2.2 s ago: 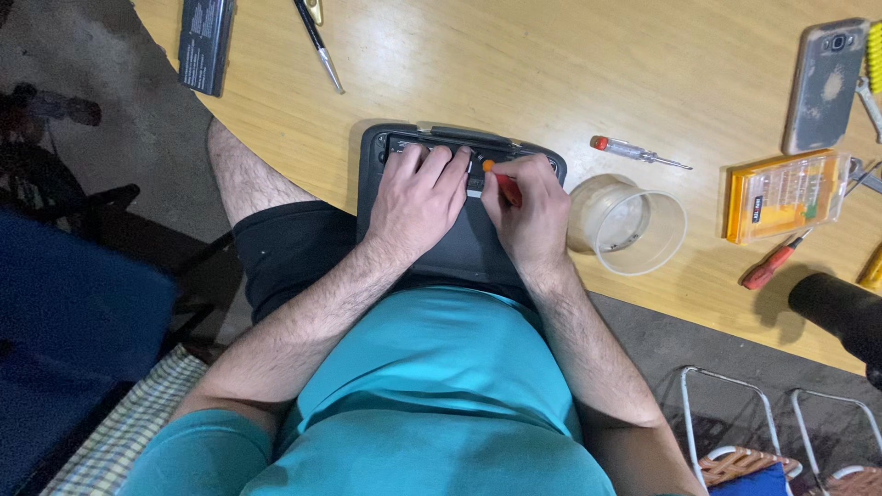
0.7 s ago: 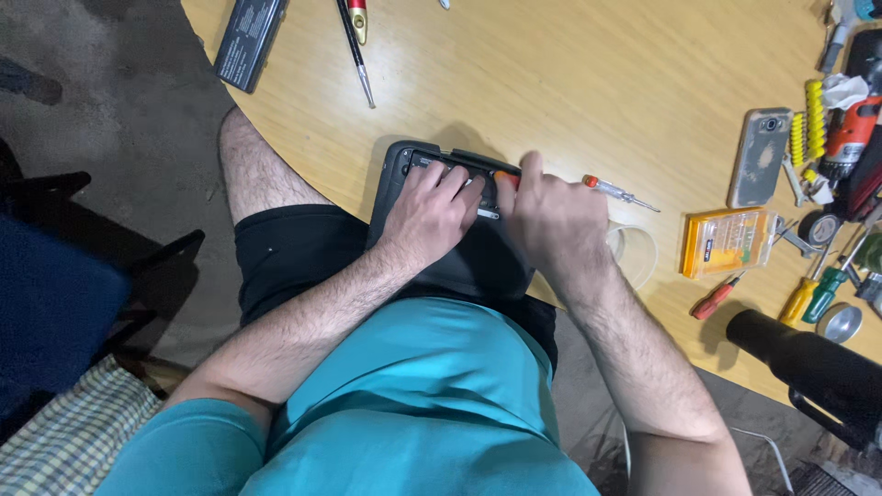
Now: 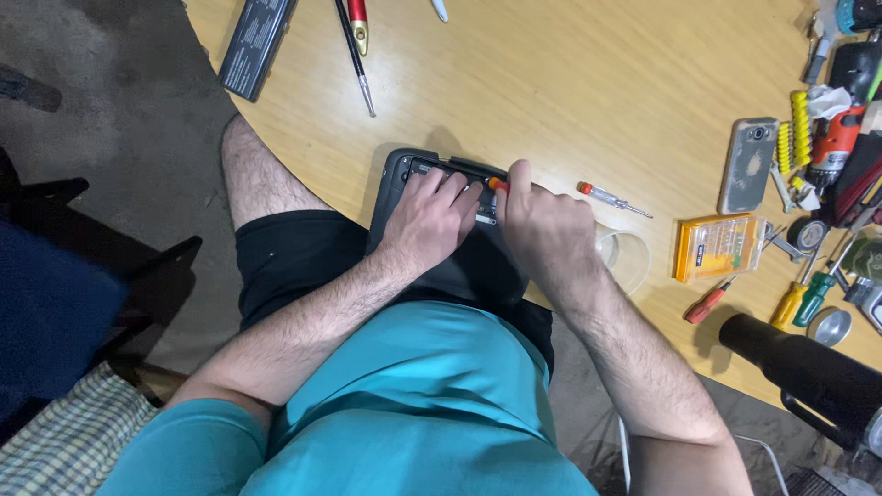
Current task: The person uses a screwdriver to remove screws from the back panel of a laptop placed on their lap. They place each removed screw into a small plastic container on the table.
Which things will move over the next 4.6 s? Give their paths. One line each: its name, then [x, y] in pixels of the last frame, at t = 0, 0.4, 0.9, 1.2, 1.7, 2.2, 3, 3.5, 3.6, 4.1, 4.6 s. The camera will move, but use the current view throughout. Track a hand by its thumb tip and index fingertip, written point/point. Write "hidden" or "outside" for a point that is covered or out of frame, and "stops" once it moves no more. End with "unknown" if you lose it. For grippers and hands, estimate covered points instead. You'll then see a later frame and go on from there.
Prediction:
orange and red screwdriver: [500, 185] [498, 187] [499, 186] [498, 186] [513, 203] [577, 331] [651, 310] [655, 307] [646, 308] [619, 296] [617, 296]
small dark gray laptop: [452, 227] [453, 227] [451, 228] [452, 226] [459, 233] [475, 231] [478, 220] stops
left hand: [476, 199]/[476, 191] [479, 198]/[476, 190] [477, 198]/[476, 192] [478, 198]/[476, 190] [479, 203]/[480, 191] [484, 208]/[493, 186] [483, 242]/[492, 208] stops
right hand: [503, 191]/[522, 191] [507, 188]/[525, 198] [501, 193]/[520, 190] [500, 195]/[516, 189] [507, 212]/[520, 201] [591, 332]/[576, 324] [655, 309]/[654, 305] [656, 301]/[655, 299] [650, 302]/[650, 301] [622, 292]/[627, 292] [620, 290]/[624, 289]

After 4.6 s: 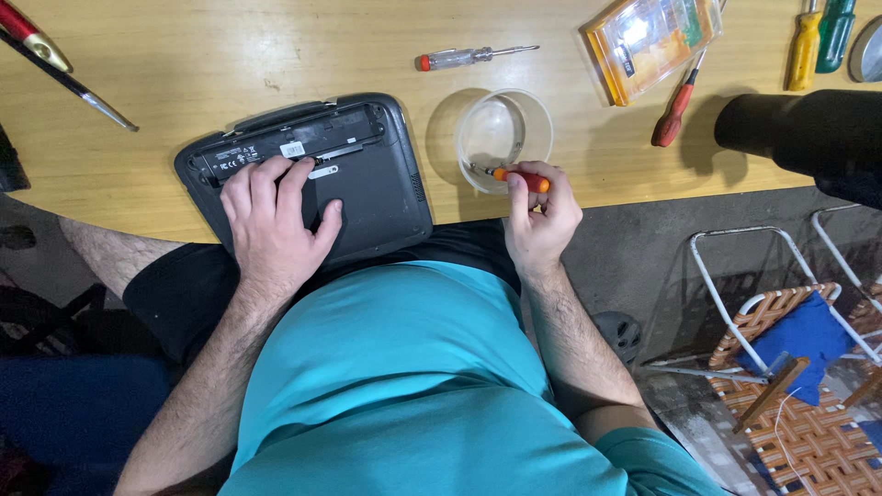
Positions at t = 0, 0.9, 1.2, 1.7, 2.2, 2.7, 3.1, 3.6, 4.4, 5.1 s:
orange and red screwdriver: [518, 179] [566, 170] [441, 187] [415, 202] [406, 189] [404, 191] [401, 194] [402, 194] [368, 150] [393, 144]
small dark gray laptop: [309, 180] [305, 189] [302, 196] [277, 200] [278, 202] [278, 202] [278, 202] [278, 202] [275, 198] [277, 195]
tiny metal screw: hidden hidden [377, 204] [356, 216] [347, 212] [347, 212] [346, 215] [341, 206] hidden hidden
left hand: [334, 199]/[309, 162] [336, 202]/[309, 165] [367, 222]/[331, 157] [345, 226]/[315, 168] [348, 216]/[343, 205] [346, 211]/[340, 213] [349, 212]/[341, 213] [346, 212]/[331, 194] [339, 166]/[320, 152] [330, 172]/[274, 127]
right hand: [517, 172]/[524, 166] [604, 160]/[585, 157] [457, 180]/[458, 171] [408, 202]/[421, 189] [403, 186]/[408, 174] [400, 189]/[408, 177] [396, 193]/[404, 180] [393, 191]/[404, 179] [353, 145]/[369, 142] [378, 136]/[397, 129]

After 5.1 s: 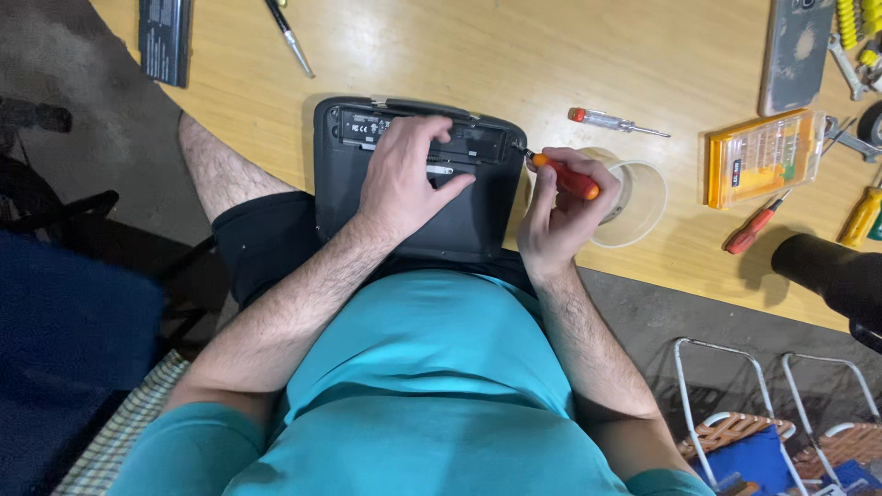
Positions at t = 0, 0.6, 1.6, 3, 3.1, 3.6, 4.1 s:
orange and red screwdriver: [562, 175] [554, 172] [492, 157] hidden hidden [472, 153] [471, 149]
left hand: [466, 176]/[450, 122] [467, 179]/[469, 158] [462, 180]/[451, 147] [454, 188]/[445, 169] [454, 188]/[444, 167] [459, 185]/[452, 152] [457, 186]/[453, 149]
right hand: [551, 164]/[572, 165] [536, 162]/[555, 164] [475, 153]/[495, 150] [468, 179]/[474, 166] [465, 163]/[477, 156] [476, 163]/[500, 166] [474, 150]/[494, 155]

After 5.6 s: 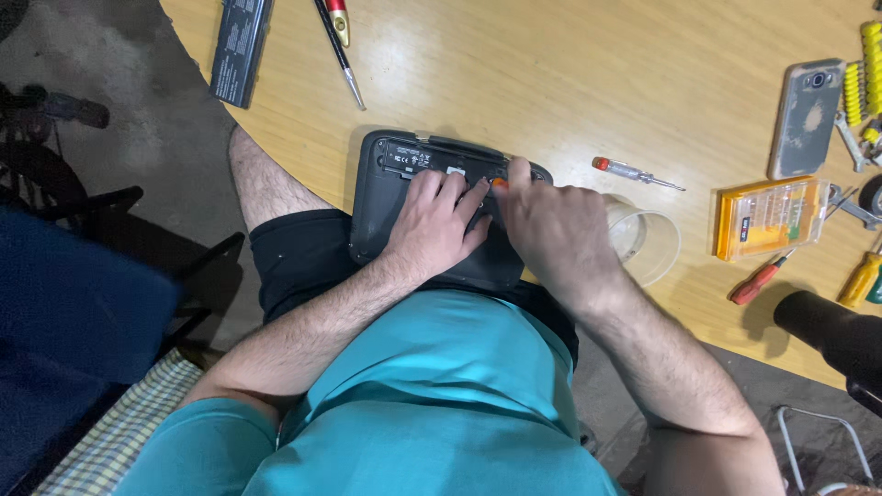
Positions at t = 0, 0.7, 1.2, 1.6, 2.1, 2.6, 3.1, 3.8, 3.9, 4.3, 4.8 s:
orange and red screwdriver: [500, 183] [496, 183] [495, 183] [492, 183] [500, 185] [495, 180] [565, 252] [561, 283] [560, 281] [564, 299] [659, 327]
small dark gray laptop: [445, 209] [444, 212] [444, 210] [444, 209] [440, 210] [443, 212] [448, 216] [457, 209] [456, 207] [465, 211] [464, 204]
left hand: [485, 219]/[485, 186] [483, 220]/[485, 192] [483, 220]/[485, 191] [484, 220]/[484, 191] [485, 219]/[483, 192] [487, 218]/[482, 190] [385, 208]/[372, 185] [385, 228]/[359, 189] [359, 215]/[362, 188] [369, 236]/[364, 200] [451, 277]/[467, 219]
right hand: [512, 190]/[522, 192] [510, 180]/[531, 188] [496, 183]/[514, 187] [487, 182]/[512, 177] [495, 189]/[517, 178] [495, 180]/[512, 180] [567, 266]/[559, 257] [527, 285]/[544, 287] [536, 286]/[548, 290] [538, 308]/[548, 305] [644, 322]/[663, 321]

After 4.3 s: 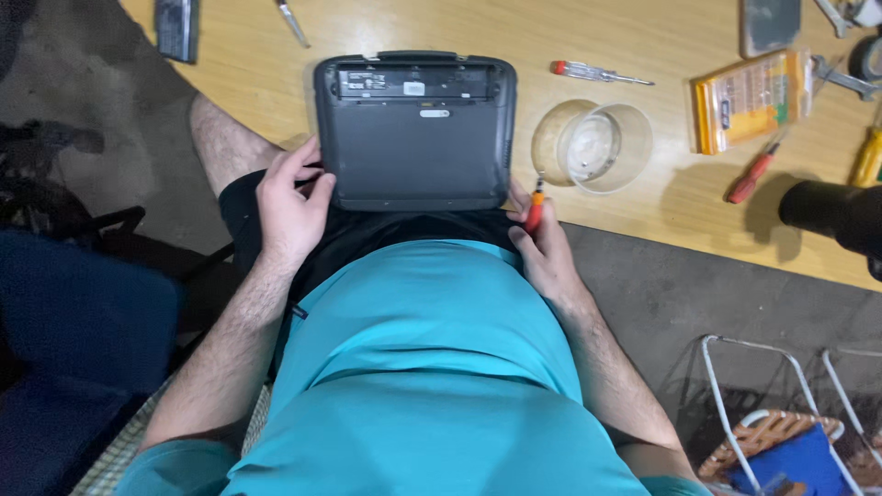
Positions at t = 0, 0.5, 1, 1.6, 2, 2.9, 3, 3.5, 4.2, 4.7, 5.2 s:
orange and red screwdriver: [535, 211] [637, 221] [669, 172] [650, 168] [646, 168] [669, 167] [669, 171] [586, 210] [549, 200] stops
small dark gray laptop: [418, 134] [416, 126] [417, 122] [416, 123] [415, 123] [413, 126] [413, 126] [414, 118] stops
left hand: [328, 178]/[315, 138] [418, 209]/[419, 140] [423, 209]/[424, 135] [424, 208]/[424, 135] [424, 208]/[424, 136] [422, 208]/[423, 136] [423, 208]/[423, 138] [429, 203]/[422, 122] [467, 200]/[477, 182] [472, 192]/[489, 187] [475, 192]/[490, 186]
right hand: [510, 226]/[520, 220] [621, 219]/[641, 214] [666, 166]/[680, 164] [643, 161]/[651, 158] [637, 160]/[645, 158] [678, 159]/[687, 161] [683, 164]/[690, 163] [597, 206]/[601, 204] [546, 197]/[560, 190] [544, 195]/[559, 189] [536, 198]/[553, 193]

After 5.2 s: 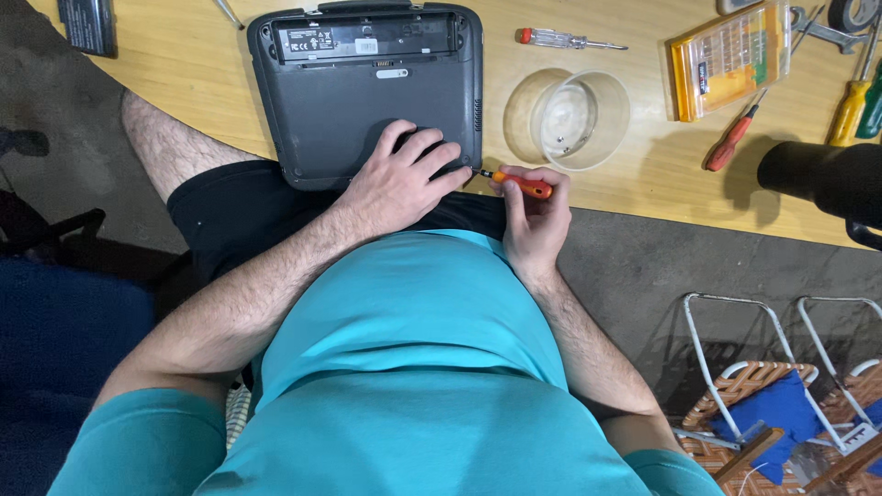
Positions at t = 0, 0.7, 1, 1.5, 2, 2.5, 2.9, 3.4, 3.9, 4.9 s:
orange and red screwdriver: [518, 182] [520, 184] [503, 192] [498, 186] [488, 175] [495, 179] [493, 178] [489, 176] [505, 186] [518, 191]
left hand: [445, 178]/[461, 171] [456, 173]/[462, 170] [458, 175]/[465, 169] [457, 170]/[463, 173] [456, 176]/[463, 172] [453, 175]/[463, 174] [455, 179]/[462, 174] [455, 180]/[464, 174] [459, 177]/[458, 163] [469, 180]/[464, 158]
right hand: [510, 181]/[527, 175] [513, 183]/[530, 179] [491, 192]/[502, 191] [499, 187]/[499, 188] [497, 190]/[491, 182] [496, 183]/[507, 180] [497, 182]/[505, 180] [490, 184]/[503, 177] [491, 189]/[507, 177] [496, 179]/[503, 175]

